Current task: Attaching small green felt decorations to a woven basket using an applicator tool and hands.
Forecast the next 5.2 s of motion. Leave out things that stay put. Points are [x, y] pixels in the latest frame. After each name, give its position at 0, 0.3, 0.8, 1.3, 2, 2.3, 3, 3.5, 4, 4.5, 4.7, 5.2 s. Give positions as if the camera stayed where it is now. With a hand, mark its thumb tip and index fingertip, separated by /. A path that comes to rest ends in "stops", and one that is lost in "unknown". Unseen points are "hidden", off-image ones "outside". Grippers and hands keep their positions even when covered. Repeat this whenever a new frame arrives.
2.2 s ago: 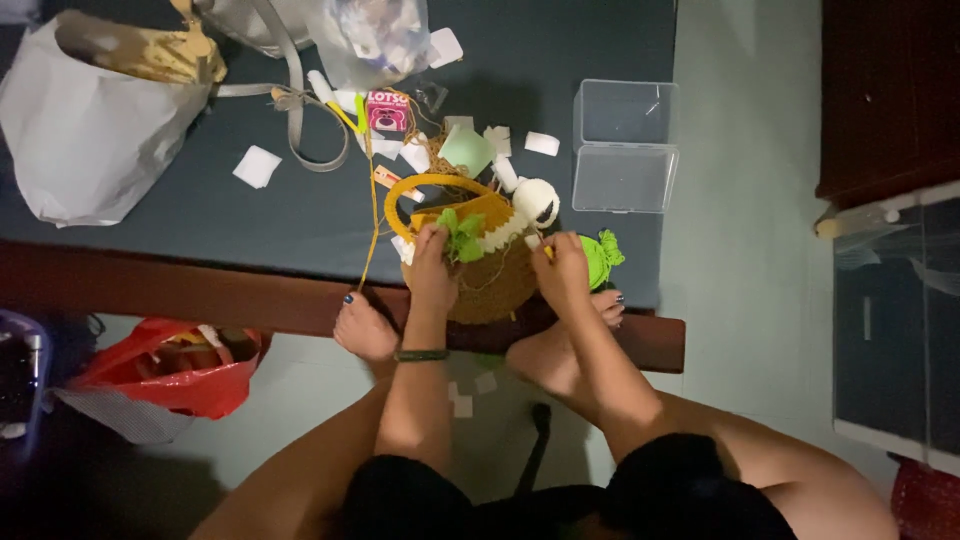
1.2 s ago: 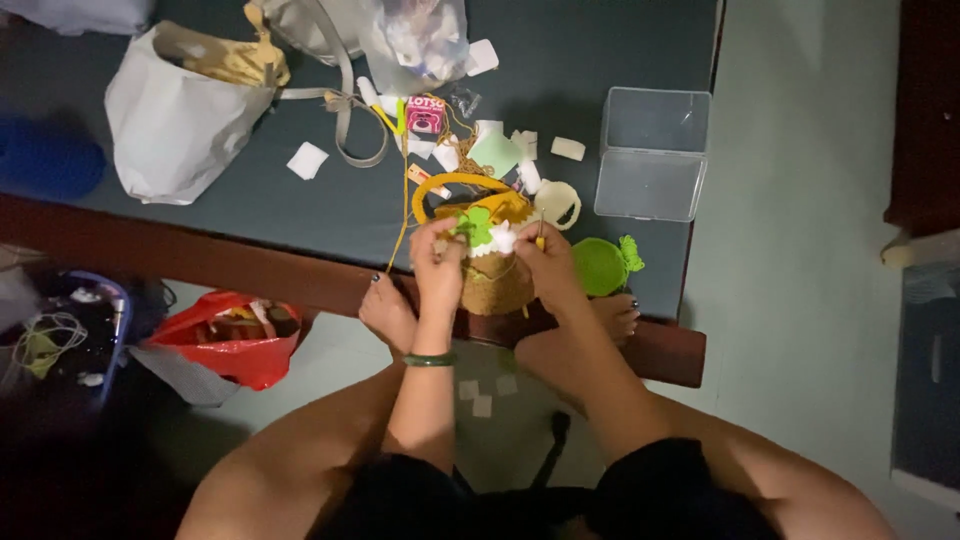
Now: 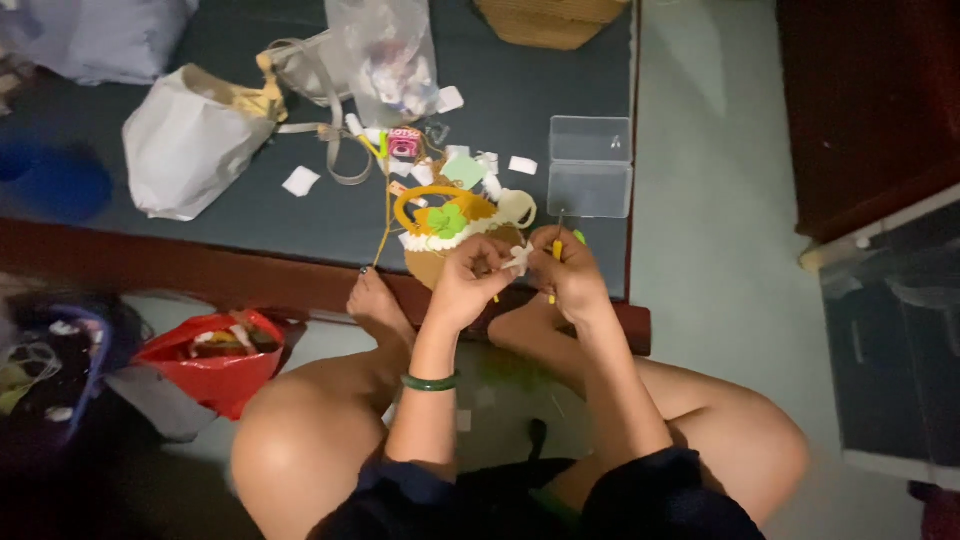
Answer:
green clover decoration: [446, 220] [446, 220] [446, 220] [446, 220] [446, 220] [446, 220] [446, 220] [446, 220] [420, 216] [429, 219] [427, 215] [432, 222]
yellow-handled hook tool: [557, 249] [554, 259] [556, 240] [546, 249] [515, 262] [520, 268] [514, 272] [508, 274] [490, 279] [462, 252] [456, 247] [468, 243]
white cotton pad: [518, 260] [521, 281] [523, 250] [520, 257] [573, 276] stops
small white cotton piece: hidden hidden hidden hidden [484, 267] [489, 264] [480, 257] [480, 272] [463, 281] [442, 244] [440, 241] hidden
left hand: [515, 273]/[499, 267] [523, 280]/[516, 244] [507, 255]/[506, 254] [521, 242]/[511, 226] [485, 265]/[481, 262] [490, 269]/[486, 264] [477, 262]/[476, 257] [468, 273]/[470, 267] [425, 235]/[420, 230] [431, 245]/[432, 247] stops
right hand: [532, 254]/[537, 248] [528, 261]/[533, 255] [538, 237]/[542, 237] [528, 246]/[542, 236] [488, 270]/[490, 261] [493, 262]/[498, 260] [481, 269]/[486, 262] [486, 275]/[483, 271] [468, 279]/[464, 279] [449, 240]/[450, 246] [447, 241]/[449, 245] [456, 243]/[455, 242]

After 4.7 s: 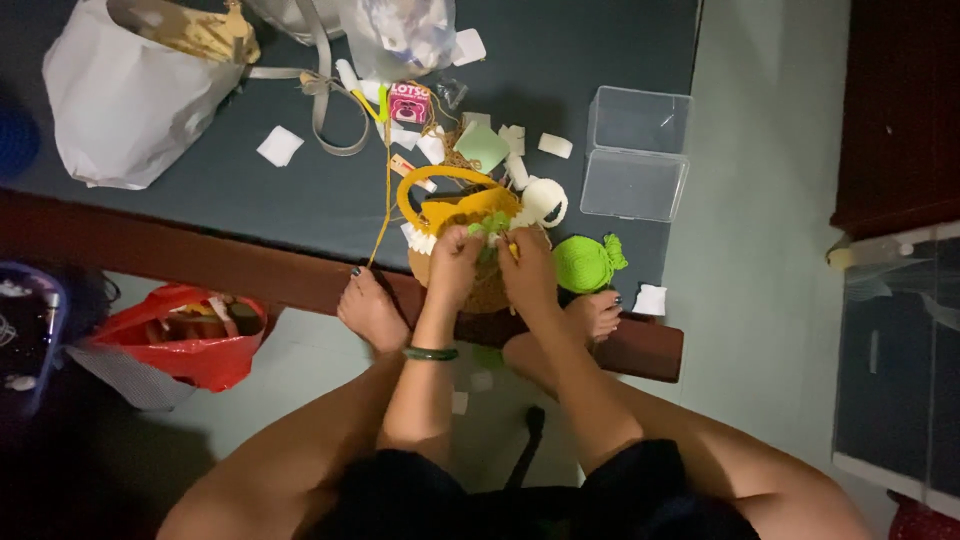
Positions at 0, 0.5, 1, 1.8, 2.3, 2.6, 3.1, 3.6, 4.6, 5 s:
green clover decoration: [490, 228] [494, 237] [492, 249] [500, 240] [502, 240] [495, 239] [497, 243] [472, 247] [481, 258] [481, 238]
yellow-handled hook tool: [513, 251] [528, 244] [527, 246] [529, 252] [533, 250] [523, 247] [516, 249] [508, 267] [504, 251] [502, 245]
left hand: [481, 236]/[483, 241] [483, 232]/[484, 235] [479, 228]/[482, 232] [499, 216]/[494, 218] [498, 218]/[479, 222] [491, 221]/[484, 220] [487, 218]/[475, 223] [457, 219]/[465, 219] [496, 234]/[495, 232] [475, 220]/[472, 223]
right hand: [503, 240]/[504, 246] [512, 242]/[511, 241] [513, 242]/[512, 241] [495, 257]/[513, 233] [512, 263]/[513, 231] [508, 264]/[502, 240] [508, 255]/[500, 238] [508, 264]/[507, 260] [487, 270]/[492, 275] [512, 262]/[490, 244]

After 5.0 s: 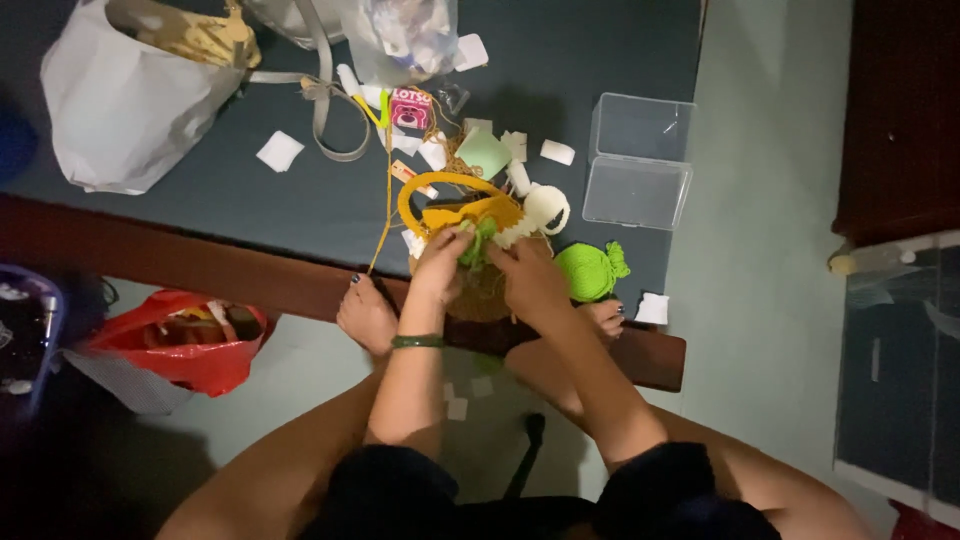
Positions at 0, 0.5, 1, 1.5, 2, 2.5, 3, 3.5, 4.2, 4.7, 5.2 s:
green clover decoration: [478, 241] [469, 235] [482, 241] [479, 247] [483, 241] [490, 221] [482, 231] stops
left hand: [472, 222]/[469, 225] [461, 274]/[463, 227] [472, 222]/[464, 224] [475, 229]/[469, 231] [475, 227]/[470, 223] [488, 237]/[478, 216] [469, 238]/[463, 225] [464, 232]/[461, 230] [471, 238]/[469, 227] [470, 251]/[461, 235] [470, 252]/[468, 235]

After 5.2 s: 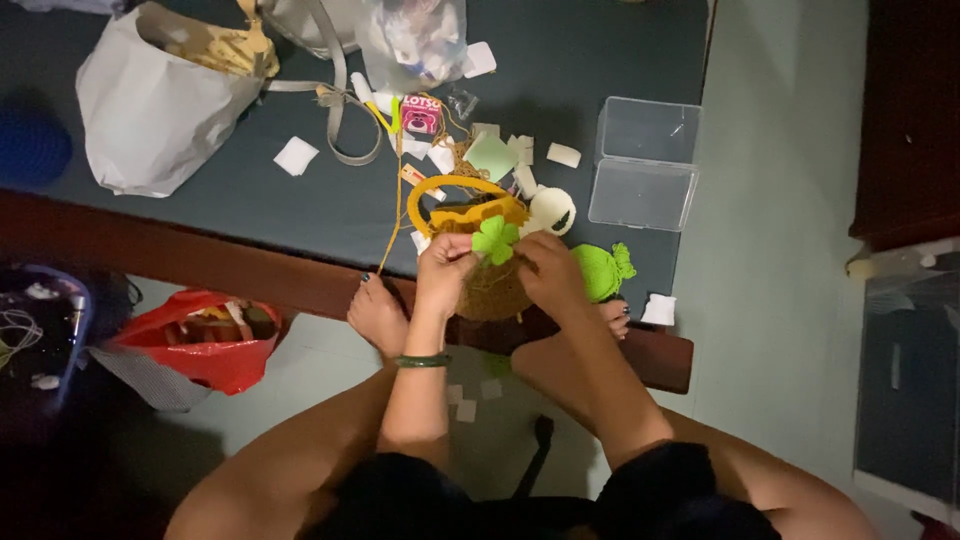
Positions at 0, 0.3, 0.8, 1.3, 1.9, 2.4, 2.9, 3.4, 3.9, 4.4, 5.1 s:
green clover decoration: [495, 240] [494, 238] [495, 240] [494, 232] [493, 257] [491, 259] [468, 250] [479, 243] [486, 239] stops
yellow-handled hook tool: hidden hidden hidden hidden [528, 253] [531, 255] [505, 257] [501, 257] [512, 254] stops
left hand: [479, 254]/[478, 237] [475, 253]/[479, 238] [473, 262]/[481, 243] [485, 248]/[482, 239] [480, 261]/[476, 251] [481, 236]/[478, 251] [453, 229]/[459, 224] [470, 230]/[463, 210] [484, 233]/[471, 215] [495, 238]/[484, 218] [474, 224]/[473, 218]
right hand: [524, 257]/[514, 251] [524, 257]/[514, 248] [518, 255]/[512, 258] [521, 255]/[513, 253] [503, 254]/[511, 250] [516, 248]/[512, 257] [511, 260]/[509, 253] [509, 264]/[503, 229] [522, 258]/[515, 221] [524, 261]/[520, 231] [523, 268]/[518, 224]

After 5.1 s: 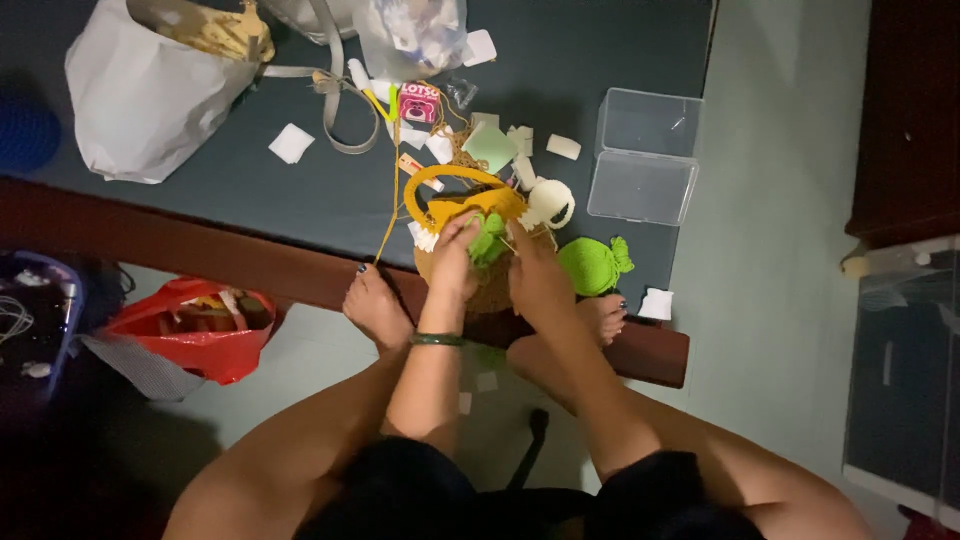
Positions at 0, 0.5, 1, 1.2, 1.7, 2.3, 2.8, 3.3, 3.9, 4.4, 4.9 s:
green clover decoration: [486, 239] [477, 241] [484, 237] [488, 233] [488, 233] [486, 233] [484, 243] [480, 247] [494, 256] [489, 278] [489, 278]
yellow-handled hook tool: [511, 249] [496, 243] [506, 243] [515, 235] [516, 236] [528, 240] [516, 233] [627, 231] [638, 257] [652, 290] [631, 349]
white cotton pad: [655, 305] [655, 305] [655, 305] [655, 305] [655, 305] [655, 305] [655, 305] [655, 305] [653, 285] [636, 362] [596, 476]
left hand: [471, 217]/[469, 211] [470, 218]/[468, 214] [483, 221]/[475, 211] [480, 221]/[474, 207] [494, 225]/[481, 210] [495, 237]/[475, 211] [478, 235]/[480, 232] [473, 244]/[456, 236] [447, 228]/[430, 219] [597, 286]/[594, 272] [592, 332]/[593, 310]
right hand: [520, 261]/[515, 217] [506, 252]/[497, 236] [516, 250]/[503, 220] [522, 242]/[513, 213] [518, 246]/[515, 211] [511, 238]/[514, 230] [506, 236]/[505, 244] [607, 230]/[601, 226] [654, 277]/[664, 284] [624, 290]/[622, 277] [593, 354]/[592, 338]

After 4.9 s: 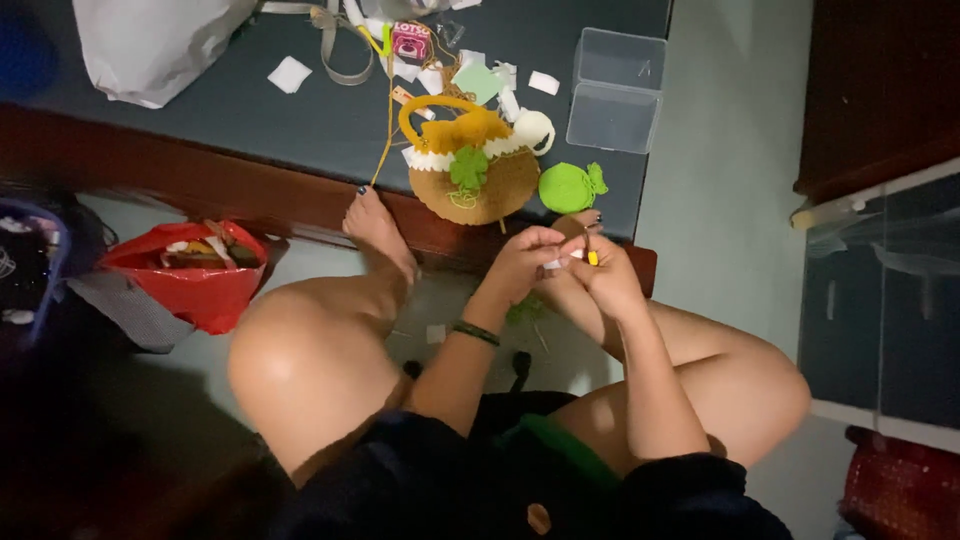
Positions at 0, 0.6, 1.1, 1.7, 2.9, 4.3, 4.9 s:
yellow-handled hook tool: [591, 256] [570, 278] [587, 272] [579, 269] [563, 266] [529, 198] [505, 201]
white cotton pad: [561, 261] [553, 256] [552, 251] [554, 254] [538, 250] [501, 178] hidden
left hand: [560, 252]/[560, 239] [548, 259]/[549, 247] [543, 254]/[541, 247] [552, 259]/[549, 253] [534, 264]/[542, 255] [468, 192]/[463, 188] [475, 206]/[479, 204]
right hand: [561, 265]/[559, 250] [561, 269]/[558, 261] [565, 270]/[565, 254] [552, 266]/[558, 261] [544, 257]/[545, 251] [504, 204]/[515, 200] [494, 205]/[497, 204]

